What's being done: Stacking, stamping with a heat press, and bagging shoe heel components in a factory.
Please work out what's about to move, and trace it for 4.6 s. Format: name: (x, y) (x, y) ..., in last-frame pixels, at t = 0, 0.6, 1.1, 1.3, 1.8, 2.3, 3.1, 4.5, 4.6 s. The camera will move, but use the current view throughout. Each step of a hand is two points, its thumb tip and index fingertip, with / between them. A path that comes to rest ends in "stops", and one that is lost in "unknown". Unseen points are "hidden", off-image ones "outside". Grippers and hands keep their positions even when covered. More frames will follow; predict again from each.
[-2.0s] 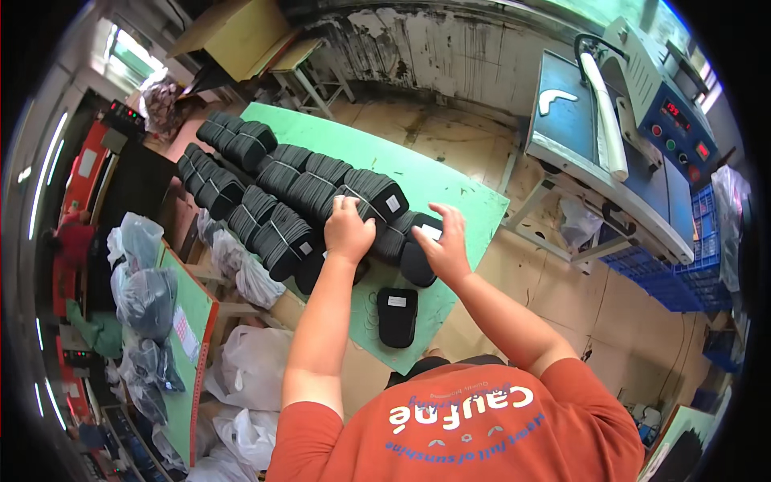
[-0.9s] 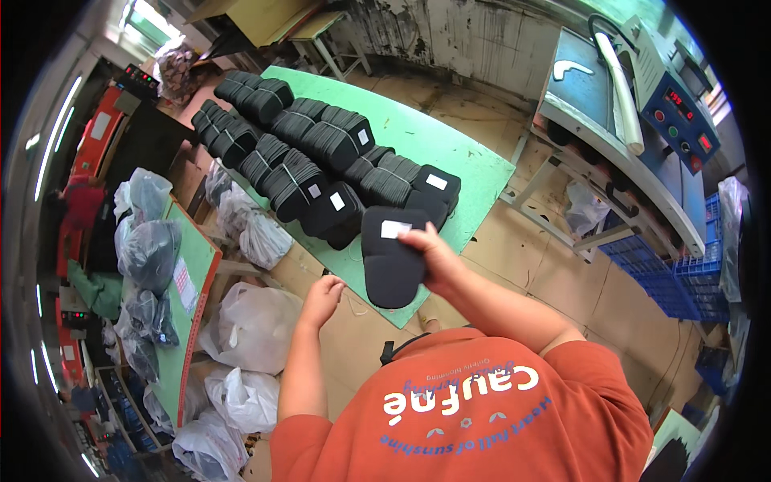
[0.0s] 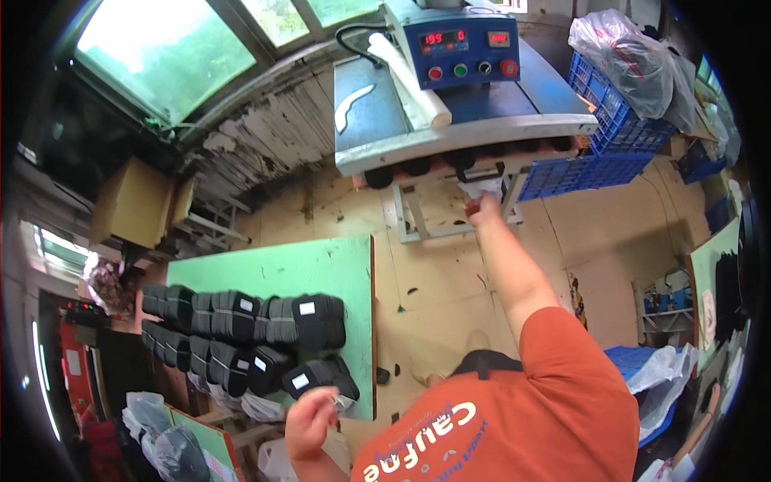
red sliding heat press tray: (464, 159) (470, 176) (494, 224) (495, 236) (503, 241) stops
white rubber band: (334, 416) (422, 302) (446, 261) (454, 245) (493, 234) hidden hidden hidden hidden
stack of black heel pieces: hidden hidden hidden hidden hidden (557, 314) (582, 235) (599, 264) (598, 264)
left hand: (330, 407)/(334, 396) (415, 284)/(418, 284) (421, 223)/(418, 220) (453, 205)/(455, 209) (527, 229)/(506, 218) (541, 316)/(551, 297) (533, 212)/(539, 212) (564, 220)/(576, 241) (564, 221)/(574, 242)
right hand: (482, 190)/(477, 193) (504, 209)/(495, 208) (547, 281)/(518, 275) (550, 308)/(523, 302) (543, 314)/(531, 311) (555, 331)/(572, 321) (556, 283)/(568, 258) (586, 297)/(602, 250) (585, 296)/(599, 249)

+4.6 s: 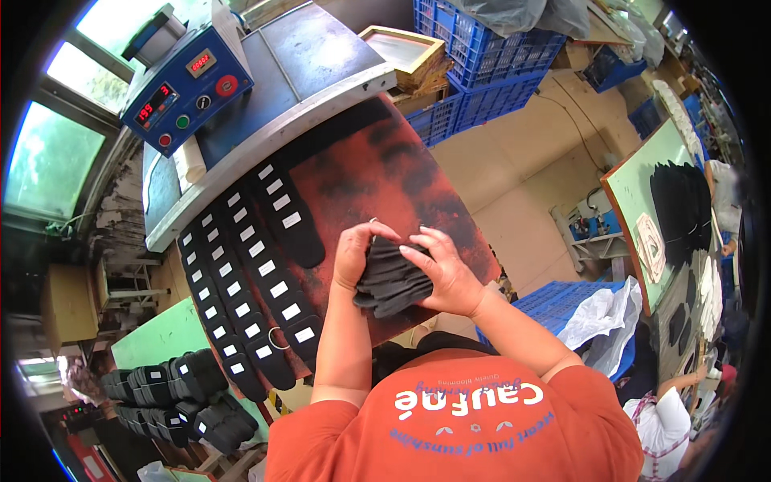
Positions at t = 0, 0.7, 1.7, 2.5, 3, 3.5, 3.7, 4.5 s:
stack of black heel pieces: (392, 278) (408, 251) (504, 402) (596, 373) hidden hidden hidden hidden
left hand: (356, 223)/(386, 237) (362, 239)/(378, 213) (434, 381)/(445, 378) (345, 303)/(346, 300) (288, 177)/(270, 175) (254, 204)/(229, 194) (260, 212)/(247, 201) (232, 226)/(206, 215)
right hand: (419, 297)/(408, 246) (419, 275)/(435, 204) (485, 395)/(511, 345) (546, 326)/(553, 317) (309, 252)/(319, 220) (321, 333)/(327, 310) (322, 343)/(327, 327) (316, 345)/(316, 309)

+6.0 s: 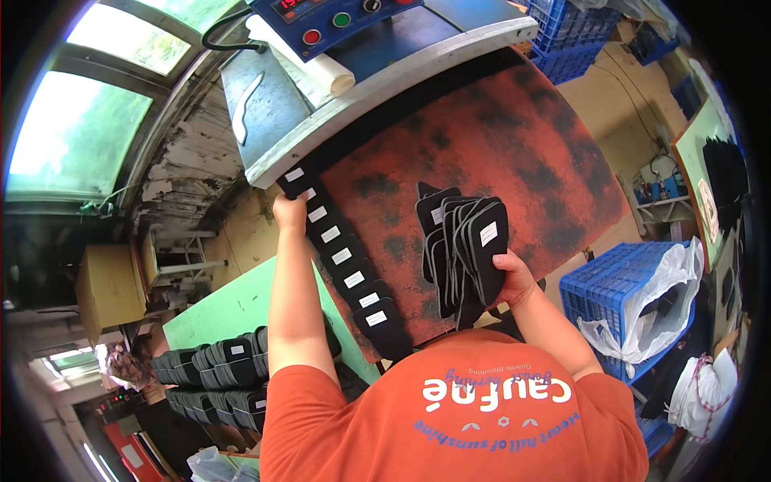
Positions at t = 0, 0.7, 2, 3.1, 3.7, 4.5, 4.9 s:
stack of black heel pieces: (465, 253) (436, 264) (480, 217) (506, 215) (524, 215) (527, 237) (526, 232)
left hand: (307, 193)/(298, 194) (397, 271)/(394, 251) (435, 181)/(456, 184) (465, 201)/(475, 172) (478, 161)/(455, 147) (472, 156)/(469, 150) (497, 164)/(513, 145)
right hand: (497, 260)/(465, 242) (487, 283)/(453, 250) (512, 246)/(502, 179) (516, 249)/(514, 185) (527, 245)/(533, 185) (538, 255)/(528, 212) (538, 251)/(526, 208)

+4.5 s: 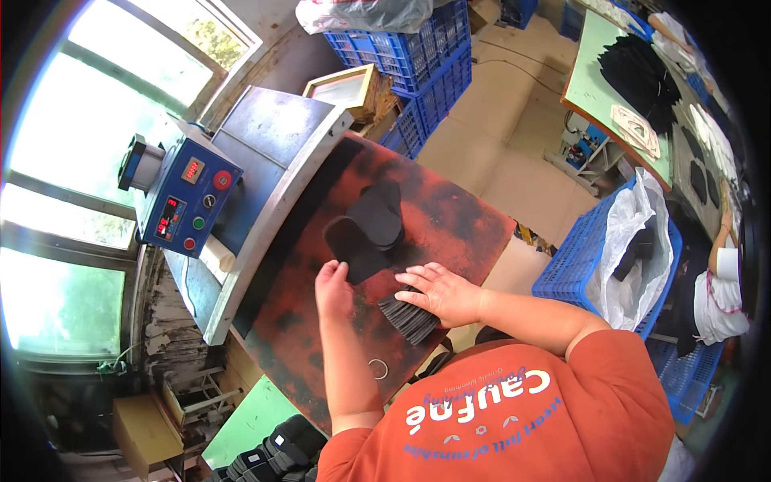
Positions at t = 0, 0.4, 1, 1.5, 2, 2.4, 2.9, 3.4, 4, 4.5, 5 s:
stack of black heel pieces: (411, 315) (410, 309) (412, 287) (417, 276) (416, 281) (421, 287) (417, 296) (422, 303) (428, 306) (410, 297) (414, 300)
few loose black heel pieces: (367, 229) (376, 215) (392, 212) (404, 248) hidden hidden hidden hidden hidden hidden hidden
left hand: (348, 263)/(345, 258) (370, 259)/(374, 236) (378, 219)/(385, 197) (384, 249)/(394, 233) (369, 249)/(387, 240) (389, 259)/(405, 250) (350, 262)/(362, 235) (316, 243)/(314, 226) (393, 275)/(404, 253) (363, 276)/(367, 261) (376, 265)/(391, 264)
right hand: (434, 321)/(399, 296) (433, 317)/(398, 292) (428, 303)/(407, 258) (441, 314)/(413, 263) (452, 312)/(417, 251) (442, 317)/(407, 258) (432, 324)/(392, 275) (442, 322)/(409, 278) (453, 326)/(421, 285) (441, 317)/(399, 275) (452, 314)/(400, 272)

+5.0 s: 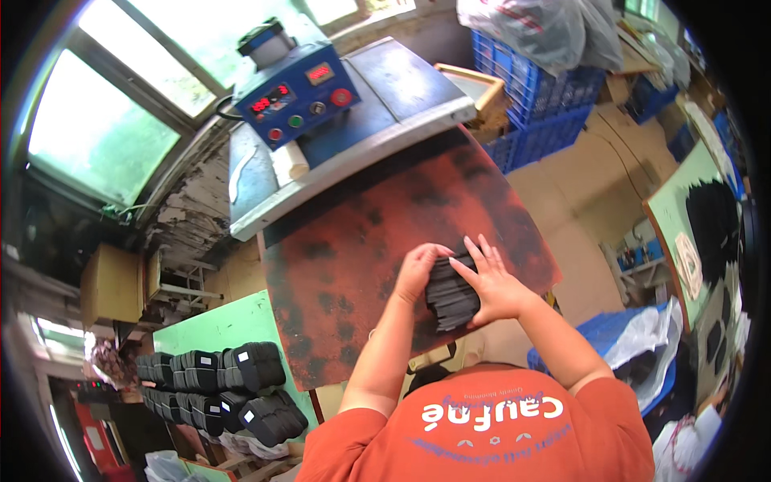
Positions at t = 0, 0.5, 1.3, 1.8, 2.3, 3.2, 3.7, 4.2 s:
stack of black heel pieces: (452, 293) (445, 280) (465, 272) (468, 272) (454, 267) (450, 276) stops
white plastic bag: (644, 352) (644, 352) (644, 352) (644, 352) (644, 352) (624, 380) (611, 365) (611, 365)
left hand: (434, 246)/(445, 253) (428, 268)/(427, 235) (400, 268)/(418, 259) (445, 276)/(440, 264) (416, 291)/(420, 278) (529, 388)/(529, 373) (509, 407)/(507, 396) (500, 412)/(497, 404)
right hand: (473, 324)/(452, 263) (463, 320)/(444, 255) (473, 264)/(458, 253) (473, 256)/(463, 253) (462, 260)/(481, 248) (617, 413)/(619, 427) (612, 374)/(603, 384) (596, 365)/(605, 374)

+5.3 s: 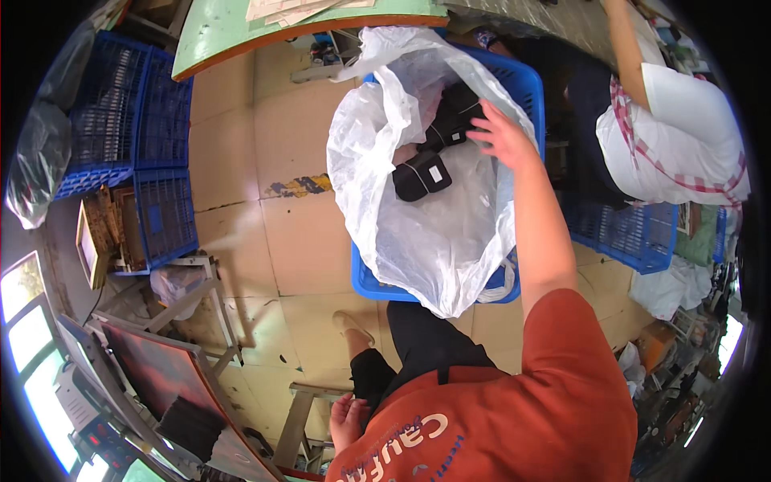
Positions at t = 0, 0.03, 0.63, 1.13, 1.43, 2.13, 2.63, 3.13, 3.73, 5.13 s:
stack of black heel pieces: (459, 108) (459, 108) (459, 108) (460, 103) (457, 102) (443, 174) (317, 352) (278, 442) (272, 461) (297, 413)
stack of black heel pieces: (190, 428) (190, 428) (190, 428) (190, 428) (190, 428) (190, 428) (190, 428) (190, 428) (190, 428) (189, 408)
left hand: (355, 402)/(351, 394) (356, 401)/(351, 394) (360, 401)/(357, 393) (360, 402)/(358, 397) (365, 402)/(364, 400) (344, 337)/(348, 327) (338, 370)/(272, 310) (258, 447)/(237, 422) (254, 462)/(238, 445) (180, 412)/(163, 419)
right hand: (480, 107)/(482, 107) (475, 97)/(474, 100) (344, 125)/(362, 100) (440, 123)/(466, 115) (449, 107)/(469, 82) (443, 221)/(459, 209) (374, 332)/(341, 269) (284, 393)/(261, 384) (272, 426)/(254, 408) (298, 397)/(270, 372)

